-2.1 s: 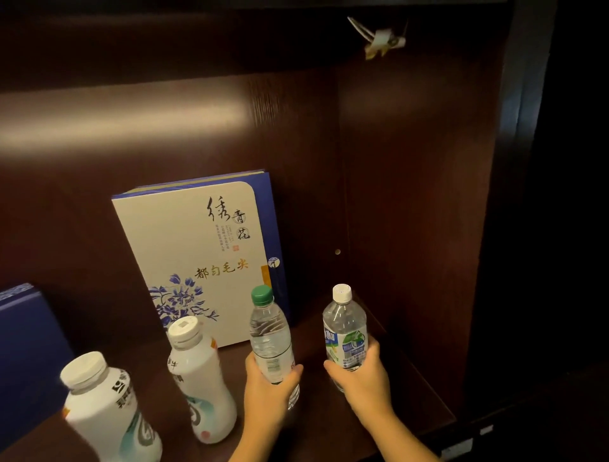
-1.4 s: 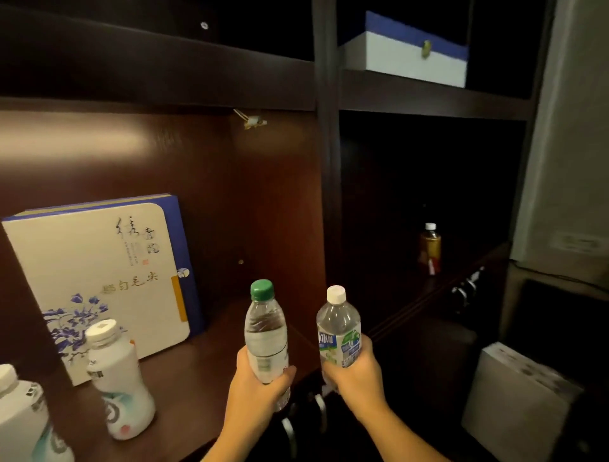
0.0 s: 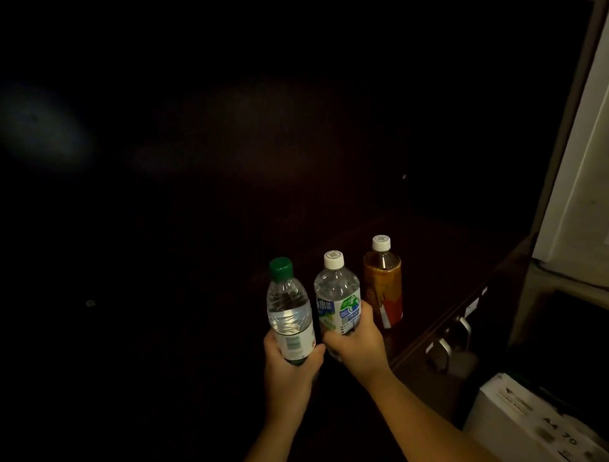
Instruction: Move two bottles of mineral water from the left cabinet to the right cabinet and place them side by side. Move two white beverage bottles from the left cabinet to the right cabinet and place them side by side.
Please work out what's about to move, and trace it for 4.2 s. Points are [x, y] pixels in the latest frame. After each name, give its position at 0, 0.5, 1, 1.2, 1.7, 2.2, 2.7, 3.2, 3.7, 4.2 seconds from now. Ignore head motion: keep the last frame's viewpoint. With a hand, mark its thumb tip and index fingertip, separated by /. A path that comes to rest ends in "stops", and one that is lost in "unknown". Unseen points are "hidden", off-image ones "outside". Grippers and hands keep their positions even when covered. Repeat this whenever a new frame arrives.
white beverage bottle: hidden hidden hidden hidden hidden hidden hidden hidden outside [147, 413]
white beverage bottle: outside outside outside outside outside outside hidden hidden outside [229, 365]
left hand: [324, 350]/[284, 323] [299, 375]/[253, 346] unknown
right hand: [324, 337]/[345, 305] [323, 350]/[357, 315] outside outside unknown

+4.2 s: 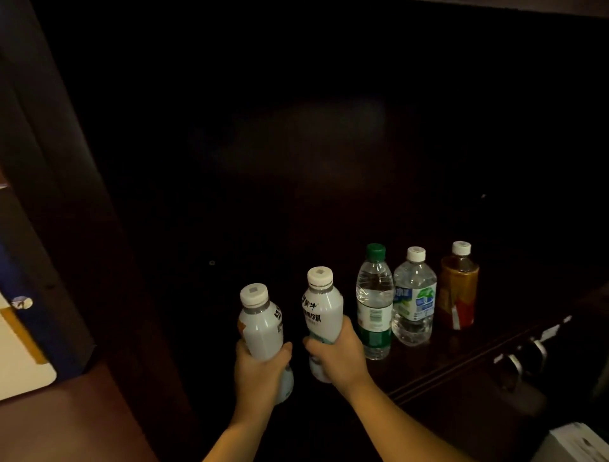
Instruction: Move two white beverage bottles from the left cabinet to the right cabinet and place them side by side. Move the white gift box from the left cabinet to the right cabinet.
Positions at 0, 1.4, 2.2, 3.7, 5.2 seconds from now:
white beverage bottle: [264, 341] outside hidden hidden hidden
white beverage bottle: [323, 322] [295, 340] [295, 340] [295, 340] hidden
white gift box with blue flowers: [24, 310] [24, 310] [7, 289] outside outside
left hand: [290, 347]/[265, 334] outside outside outside unknown
right hand: [306, 345]/[320, 331] outside [21, 370]/[80, 325] outside outside

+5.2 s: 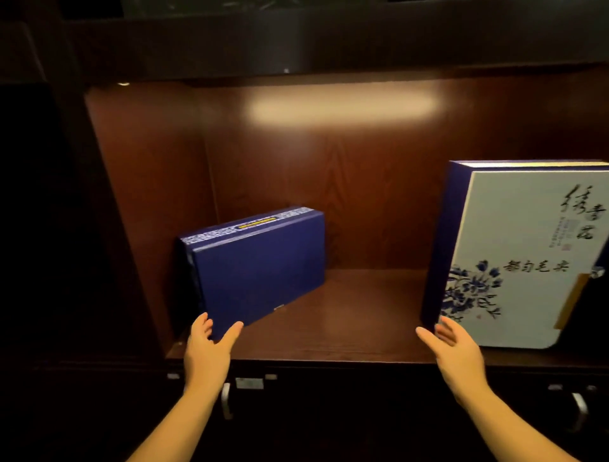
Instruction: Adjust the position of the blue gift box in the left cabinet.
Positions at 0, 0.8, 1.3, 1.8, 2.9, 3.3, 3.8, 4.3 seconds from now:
blue gift box: [259, 270] [260, 276] [250, 287] [293, 282] [284, 276] [294, 280] [303, 292] [299, 291]
left hand: [240, 324]/[206, 313] [194, 284]/[180, 276] [207, 313]/[211, 314] [290, 313]/[283, 310] [240, 277]/[225, 267] [245, 308]/[227, 293] [249, 320]/[226, 303] [278, 338]/[253, 330]
right hand: [418, 331]/[437, 319] [299, 270]/[321, 257] [284, 269]/[285, 265] [331, 280]/[322, 284] [328, 317]/[343, 287] [361, 309]/[363, 292] [379, 331]/[384, 311] [421, 338]/[434, 333]

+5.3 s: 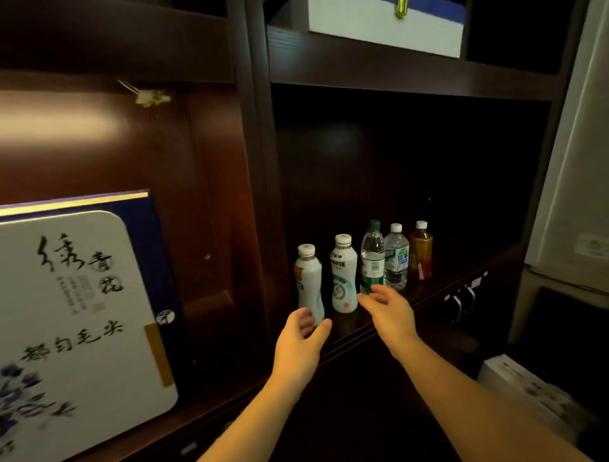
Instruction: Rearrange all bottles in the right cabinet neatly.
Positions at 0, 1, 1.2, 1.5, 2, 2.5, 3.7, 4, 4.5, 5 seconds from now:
left hand: [330, 318]/[309, 305] [326, 308]/[296, 300] [329, 307]/[293, 300] [320, 313]/[287, 304] [366, 310]/[348, 295] [390, 277]/[357, 269] [381, 287]/[355, 275] stops
right hand: [357, 294]/[369, 286] [336, 307]/[340, 288] [333, 307]/[337, 291] [337, 305]/[337, 289] [380, 295]/[389, 285] [385, 275]/[402, 266] [397, 275]/[402, 259] [410, 267]/[433, 253] [412, 270]/[421, 253] [413, 274]/[419, 256]

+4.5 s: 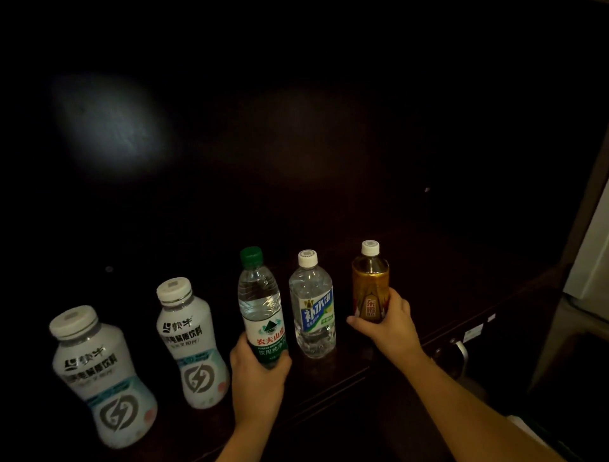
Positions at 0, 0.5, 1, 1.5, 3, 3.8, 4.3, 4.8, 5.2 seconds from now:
green-capped water bottle: [261, 310] [262, 309] [261, 313] [264, 310] [241, 327] stops
clear white-capped bottle with blue label: [312, 305] [312, 305] [312, 305] [312, 305] [289, 313] [277, 316] stops
white beverage bottle: [102, 378] [102, 378] [102, 378] [112, 369] [138, 362] [137, 364] [137, 362] [138, 360] [127, 391]
amber tea bottle: [371, 286] [368, 286] [367, 291] [367, 291] [367, 291] [368, 289] [323, 304] [314, 304] [291, 330]
left hand: [288, 354]/[255, 328] [288, 353]/[252, 328] [242, 427]/[202, 395] [145, 409]/[114, 397] [176, 400]/[145, 389] [176, 400]/[141, 393] [176, 401]/[143, 389] [178, 402]/[135, 386] outside
right hand: [350, 323]/[374, 290] [353, 328]/[371, 294] [343, 359]/[363, 324] [250, 363]/[271, 331] [282, 356]/[294, 327] [355, 325]/[385, 293] [312, 346]/[335, 310] [303, 349]/[330, 311] [211, 396]/[249, 360]

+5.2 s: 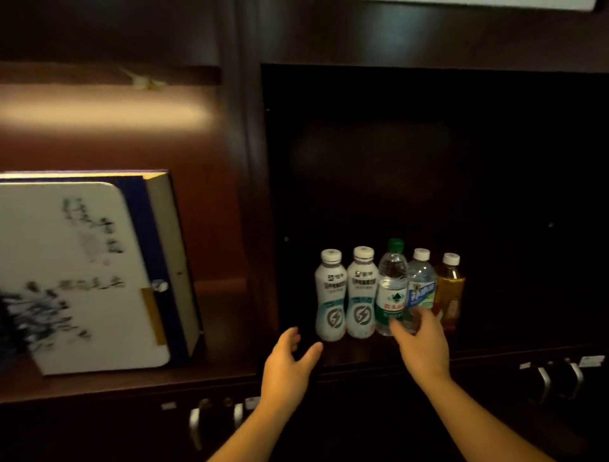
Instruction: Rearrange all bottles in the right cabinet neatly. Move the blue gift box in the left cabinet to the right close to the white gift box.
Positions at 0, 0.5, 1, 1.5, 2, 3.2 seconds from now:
left hand: [320, 345]/[296, 326] outside outside outside outside outside
right hand: [389, 319]/[409, 307] [104, 363]/[138, 339] outside outside outside outside

